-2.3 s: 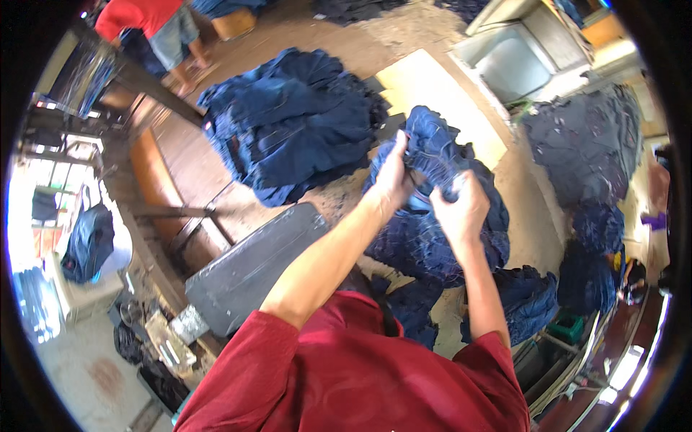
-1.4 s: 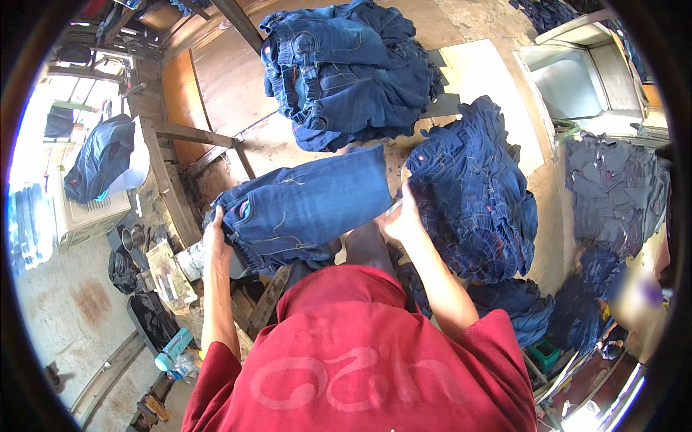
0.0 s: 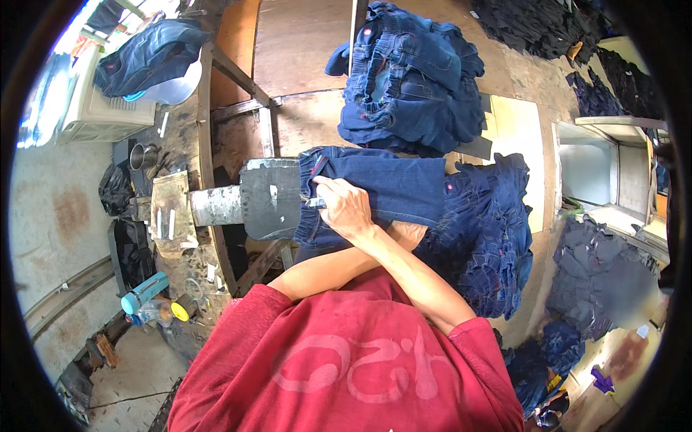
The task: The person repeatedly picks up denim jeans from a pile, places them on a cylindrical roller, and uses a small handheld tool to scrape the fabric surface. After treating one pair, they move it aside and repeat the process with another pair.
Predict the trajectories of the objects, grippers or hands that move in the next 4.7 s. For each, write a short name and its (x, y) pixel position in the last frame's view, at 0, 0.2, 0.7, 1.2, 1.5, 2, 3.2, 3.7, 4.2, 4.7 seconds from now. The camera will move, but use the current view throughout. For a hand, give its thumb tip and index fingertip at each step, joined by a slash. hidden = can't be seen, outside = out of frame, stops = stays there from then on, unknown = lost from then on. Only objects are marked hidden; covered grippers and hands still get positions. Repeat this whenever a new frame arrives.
blue denim jeans: (373, 194) (341, 203) (338, 201) (355, 203) (342, 200) (346, 203) stops
small metal scraping tool: (315, 203) (356, 199) (520, 208) (388, 200) (385, 184) (382, 215) (386, 187) (388, 187) (390, 192) (399, 191)
left hand: (424, 236)/(431, 213) (434, 234)/(439, 208) (308, 205)/(301, 161) (412, 176)/(381, 164) (415, 155)/(390, 153) (413, 156)/(392, 157) stops
right hand: (321, 199)/(318, 191) (362, 195)/(366, 184) (510, 204)/(513, 215) (383, 205)/(392, 195) (385, 189)/(387, 180) (379, 221)/(383, 209) (386, 195)/(386, 190) (386, 194)/(387, 190) (388, 196)/(389, 191) (398, 196)/(401, 189)

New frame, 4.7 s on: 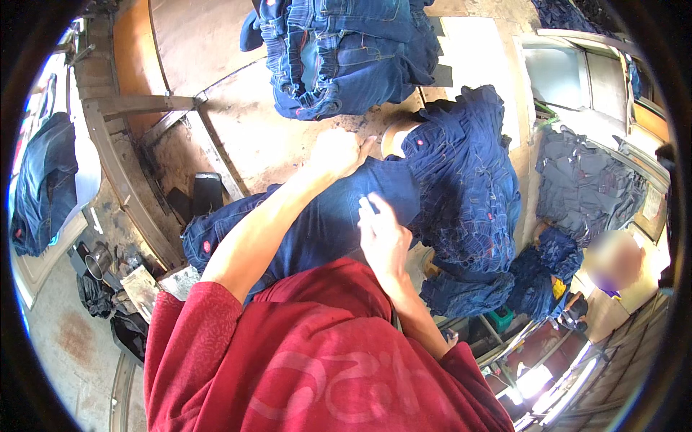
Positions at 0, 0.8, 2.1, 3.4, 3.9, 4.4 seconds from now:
blue denim jeans: (316, 229) (304, 232) (286, 222) (289, 222) stops
small metal scraping tool: (369, 205) (381, 206) (264, 228) (269, 231) (269, 223) (273, 235)
left hand: (375, 142)/(351, 150) (285, 247)/(277, 210) (263, 211)/(250, 208) (262, 208)/(246, 209) stops
right hand: (370, 211)/(371, 203) (380, 199)/(384, 202) (264, 236)/(264, 233) (269, 235)/(267, 229) (269, 233)/(269, 229) (271, 239)/(272, 236)

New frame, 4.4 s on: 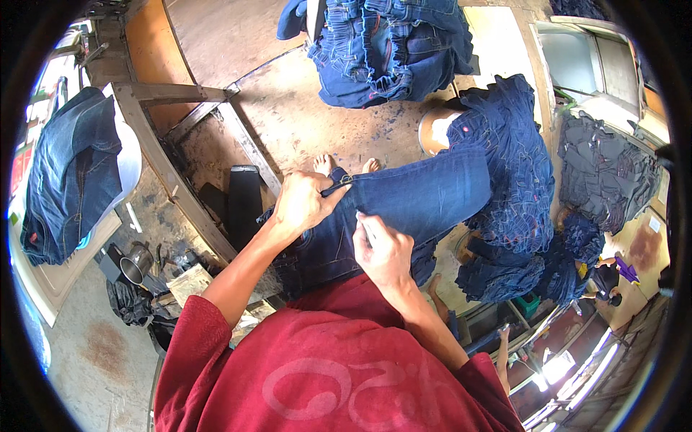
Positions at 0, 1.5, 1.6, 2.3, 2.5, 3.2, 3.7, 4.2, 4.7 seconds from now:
blue denim jeans: (378, 203) (380, 206) (380, 206) (381, 206) (370, 217) (385, 219) (382, 218) stops
small metal scraping tool: (361, 219) (362, 220) (362, 219) (361, 220) (411, 219) (466, 229) (442, 248) (427, 253) (419, 258)
left hand: (342, 190)/(324, 194) (341, 188)/(324, 194) (341, 188)/(323, 195) (343, 195)/(323, 185) (311, 241)/(261, 221) (321, 250)/(325, 235) (345, 258)/(353, 246) (343, 260)/(350, 241) (339, 256)/(345, 239)
right hand: (360, 223)/(361, 220) (363, 224)/(362, 220) (363, 224)/(363, 220) (365, 231)/(367, 227) (410, 226)/(414, 214) (462, 227)/(461, 218) (439, 250)/(438, 243) (426, 257)/(426, 251) (419, 262)/(418, 257)

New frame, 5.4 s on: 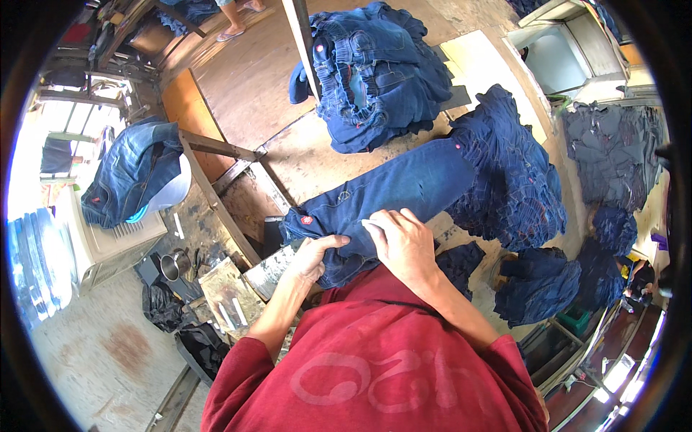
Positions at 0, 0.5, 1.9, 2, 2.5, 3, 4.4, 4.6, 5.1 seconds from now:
blue denim jeans: (370, 200) (370, 200) (373, 192) (370, 206) (387, 203) (404, 188) (419, 182) stops
small metal scraping tool: (370, 224) (364, 225) (361, 214) (382, 187) (433, 163) (431, 167) (444, 200) stops
left hand: (342, 241)/(346, 235) (346, 243)/(349, 239) (345, 243)/(343, 226) (345, 244)/(342, 224) (356, 210)/(331, 213) (408, 210)/(397, 204) (417, 204)/(418, 202) (418, 202)/(416, 202) (402, 211)/(401, 210)
right hand: (375, 227)/(375, 224) (368, 222)/(374, 224) (366, 205)/(376, 206) (379, 191)/(386, 192) (435, 160)/(429, 167) (425, 178)/(425, 173) (434, 197)/(446, 206) stops

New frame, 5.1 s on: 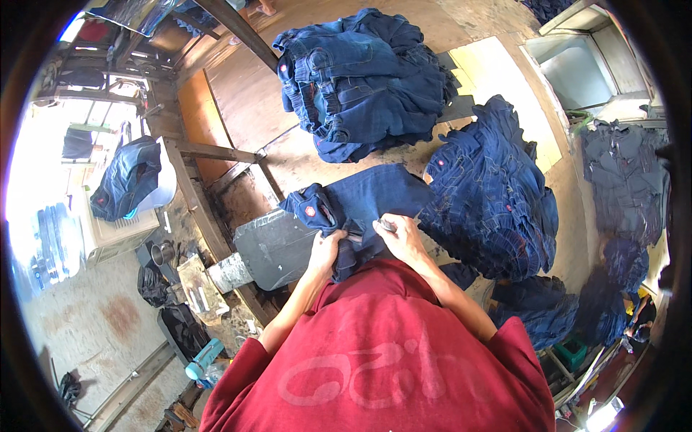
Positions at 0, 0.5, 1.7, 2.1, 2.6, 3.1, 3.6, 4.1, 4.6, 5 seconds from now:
blue denim jeans: (362, 205) (343, 222) (316, 226) (322, 234) (319, 217) (321, 220) (324, 220) stops
small metal scraping tool: (386, 225) (435, 206) (357, 251) (343, 239) (319, 213) (326, 221) (329, 225) stops
left hand: (344, 231)/(345, 229) (300, 294)/(306, 276) (268, 269)/(260, 248) (348, 195)/(320, 177) (345, 164)/(329, 175) (342, 161)/(332, 172) stops
right hand: (374, 223)/(388, 232) (426, 196)/(429, 211) (352, 257)/(357, 252) (345, 246)/(340, 236) (322, 219)/(321, 216) (329, 228)/(327, 222) (332, 232)/(329, 227) (333, 230)/(331, 225) (337, 233)/(335, 229) (336, 232)/(335, 230)

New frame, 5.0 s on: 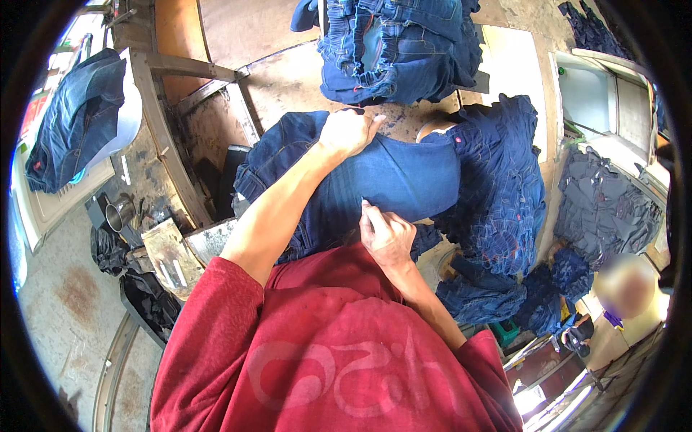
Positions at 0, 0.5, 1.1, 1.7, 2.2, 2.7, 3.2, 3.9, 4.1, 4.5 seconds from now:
blue denim jeans: (346, 186) (348, 190) (349, 189) (356, 192) (354, 201) stops
small metal scraping tool: (365, 204) (377, 204) (383, 193) (395, 208) (394, 214) (394, 213) (392, 218) (390, 222) (396, 219) (457, 200)
left hand: (383, 123)/(363, 125) (383, 124)/(365, 123) (330, 214)/(324, 208) (366, 221)/(366, 220) (357, 226)/(359, 235) (351, 229)/(354, 236) (359, 228)/(359, 234) (351, 227)/(353, 227) (343, 242)/(348, 236) (341, 246)/(344, 242)
right hand: (367, 211)/(367, 210) (377, 210)/(382, 198) (379, 192)/(389, 193) (379, 208)/(384, 203) (379, 216)/(385, 208) (378, 216)/(384, 209) (378, 219)/(382, 211) (376, 222)/(380, 214) (383, 217)/(385, 212) (448, 189)/(448, 189)

